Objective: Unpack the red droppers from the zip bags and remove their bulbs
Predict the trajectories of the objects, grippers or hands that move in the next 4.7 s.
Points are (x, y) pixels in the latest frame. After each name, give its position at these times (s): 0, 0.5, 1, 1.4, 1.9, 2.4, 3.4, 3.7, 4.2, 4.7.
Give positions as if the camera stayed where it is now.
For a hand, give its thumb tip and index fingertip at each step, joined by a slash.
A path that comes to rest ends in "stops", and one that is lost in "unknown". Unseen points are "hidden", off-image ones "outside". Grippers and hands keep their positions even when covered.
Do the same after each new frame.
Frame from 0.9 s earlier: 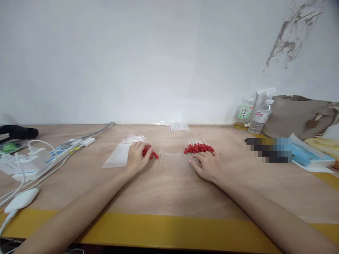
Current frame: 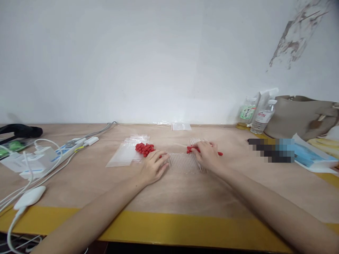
red dropper bulb: (194, 150) (185, 169) (185, 172) (202, 161) (217, 150) hidden hidden hidden hidden hidden
clear dropper tube: (185, 147) (179, 169) (179, 171) (172, 164) (165, 151) (166, 160) hidden hidden hidden hidden
red dropper bulb: hidden hidden hidden hidden hidden (213, 147) (190, 157) (183, 165) (182, 170) (184, 170)
clear dropper tube: hidden hidden hidden hidden hidden (207, 142) (179, 152) (175, 164) (178, 170) (179, 170)
left hand: (168, 164)/(171, 158) (175, 169)/(178, 167) (175, 171)/(174, 172) (166, 165)/(167, 167) (161, 155)/(165, 154) (169, 164)/(171, 160) (169, 159)/(173, 150) (172, 166)/(176, 163) (175, 170)/(176, 171) (174, 170)/(174, 172)
right hand: (194, 149)/(193, 151) (183, 171)/(182, 169) (187, 171)/(186, 171) (199, 163)/(193, 161) (218, 153)/(219, 151) (213, 148)/(212, 147) (197, 156)/(193, 155) (187, 168)/(183, 164) (184, 170)/(183, 170) (188, 171)/(182, 170)

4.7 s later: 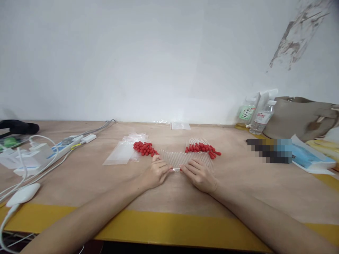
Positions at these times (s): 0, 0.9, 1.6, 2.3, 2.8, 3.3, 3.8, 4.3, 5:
red dropper bulb: (181, 169) (181, 171) (217, 142) (218, 151) hidden hidden hidden hidden hidden
clear dropper tube: (176, 169) (176, 171) (164, 149) (163, 158) hidden hidden hidden hidden hidden
red dropper bulb: hidden hidden hidden hidden hidden (213, 144) (183, 161) (183, 166) (219, 144)
clear dropper tube: hidden hidden hidden hidden hidden (208, 137) (177, 160) (177, 166) (162, 152)
left hand: (172, 169)/(172, 172) (171, 170)/(170, 173) (158, 154)/(164, 150) (166, 164)/(167, 156) (168, 170)/(173, 159) (166, 165)/(170, 153) (173, 163)/(177, 156) (173, 165)/(171, 167) (163, 154)/(167, 150)
right hand: (185, 171)/(180, 170) (188, 173)/(181, 171) (216, 144)/(213, 143) (217, 151)/(216, 152) (211, 145)/(216, 148) (209, 139)/(212, 144) (185, 163)/(182, 161) (184, 167)/(184, 168) (219, 145)/(219, 143)

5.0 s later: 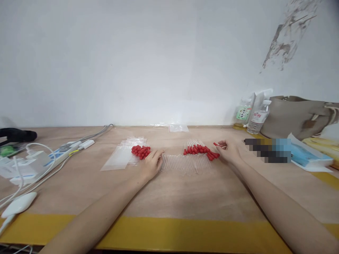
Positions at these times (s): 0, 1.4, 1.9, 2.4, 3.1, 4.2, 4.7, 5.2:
clear dropper tube: (161, 155) (163, 162) hidden hidden hidden hidden hidden hidden
red dropper bulb: hidden (209, 147) (197, 143) (182, 168) (182, 170) (214, 148) hidden hidden
clear dropper tube: hidden hidden (189, 139) (177, 168) (177, 170) (162, 160) (163, 162) hidden
left hand: (161, 157)/(165, 153) (161, 171)/(167, 163) (163, 164)/(168, 155) (175, 170)/(177, 167) (174, 170)/(174, 172) (166, 167)/(167, 159) (163, 162)/(165, 157) (162, 161)/(164, 158)
right hand: (217, 146)/(217, 144) (205, 148)/(209, 149) (196, 144)/(196, 140) (181, 170)/(180, 170) (184, 171)/(183, 172) (213, 148)/(214, 149) (207, 144)/(210, 147) (204, 138)/(207, 143)

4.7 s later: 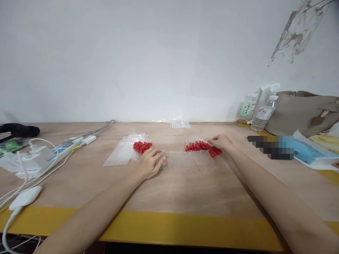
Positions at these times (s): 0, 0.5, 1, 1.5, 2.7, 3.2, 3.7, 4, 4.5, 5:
red dropper bulb: hidden (210, 141) (185, 165) (182, 168) (219, 139) (216, 147) hidden hidden hidden hidden
clear dropper tube: hidden (205, 135) (179, 165) (178, 168) (166, 152) (167, 161) hidden hidden hidden hidden
red dropper bulb: hidden hidden hidden hidden hidden hidden (209, 143) (207, 143) (191, 147) (182, 162)
clear dropper tube: hidden hidden hidden hidden hidden hidden hidden (202, 139) (181, 143) (175, 162)
left hand: (164, 158)/(166, 154) (164, 158)/(165, 154) (173, 165)/(177, 157) (175, 168)/(176, 168) (164, 154)/(170, 148) (174, 172)/(176, 157) (173, 168)/(176, 158) (174, 170)/(175, 159) (171, 161)/(173, 148) (172, 161)/(175, 160)
right hand: (209, 141)/(212, 144) (206, 135)/(209, 140) (186, 165)/(184, 164) (181, 169)/(181, 169) (220, 142)/(220, 139) (217, 143)/(218, 145) (203, 142)/(204, 143) (204, 142)/(204, 146) (195, 149)/(192, 147) (184, 164)/(182, 160)

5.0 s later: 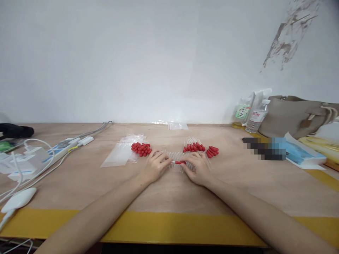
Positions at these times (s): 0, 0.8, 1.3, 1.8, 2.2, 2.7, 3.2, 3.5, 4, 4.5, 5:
red dropper bulb: (180, 162) (180, 168) (201, 154) (216, 143) (214, 148) (214, 149) hidden hidden hidden hidden hidden
clear dropper tube: (173, 162) (176, 168) (162, 153) (159, 151) (161, 158) hidden hidden hidden hidden hidden hidden
red dropper bulb: hidden hidden hidden hidden hidden hidden (200, 145) (191, 143) (179, 165) (177, 168) (179, 167)
clear dropper tube: hidden hidden hidden hidden hidden hidden (195, 140) (183, 140) (172, 164) (174, 167) (175, 168)
left hand: (171, 162)/(173, 161) (172, 168)/(171, 170) (160, 157)/(163, 158) (155, 152)/(159, 151) (163, 159)/(162, 156) (165, 169)/(169, 160) (162, 163)/(166, 153) (161, 157)/(163, 147) (172, 165)/(174, 163) (172, 167)/(173, 169) (172, 167)/(174, 169)
right hand: (182, 164)/(179, 161) (182, 169)/(180, 168) (197, 155)/(193, 153) (216, 146)/(218, 142) (214, 148)/(215, 149) (209, 148)/(209, 149) (197, 143)/(200, 148) (192, 145)/(191, 146) (177, 169)/(176, 161) (177, 170)/(176, 170) (184, 169)/(177, 166)

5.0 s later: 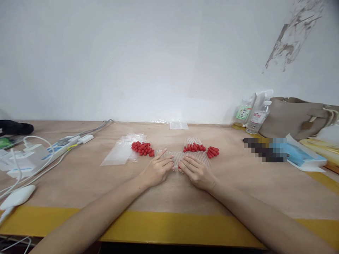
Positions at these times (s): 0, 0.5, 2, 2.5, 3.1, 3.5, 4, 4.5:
red dropper bulb: (179, 167) (180, 166) (213, 150) hidden hidden hidden hidden hidden
clear dropper tube: (175, 167) (176, 166) (165, 158) hidden hidden hidden hidden hidden
red dropper bulb: hidden hidden hidden (204, 147) (201, 141) (180, 162) (178, 165) (179, 167)
clear dropper tube: hidden hidden hidden hidden (191, 138) (172, 160) (175, 164) (175, 167)
left hand: (172, 167)/(174, 169) (172, 165)/(173, 168) (167, 169)/(170, 157) (165, 170)/(168, 157) (164, 164)/(168, 154) (169, 161)/(173, 155) (172, 165)/(173, 166) (172, 167)/(170, 168)
right hand: (184, 169)/(177, 166) (187, 167)/(179, 164) (212, 146)/(215, 148) (199, 149)/(200, 146) (202, 141)/(201, 142) (186, 162)/(183, 161) (178, 166)/(176, 166) (182, 169)/(177, 168)

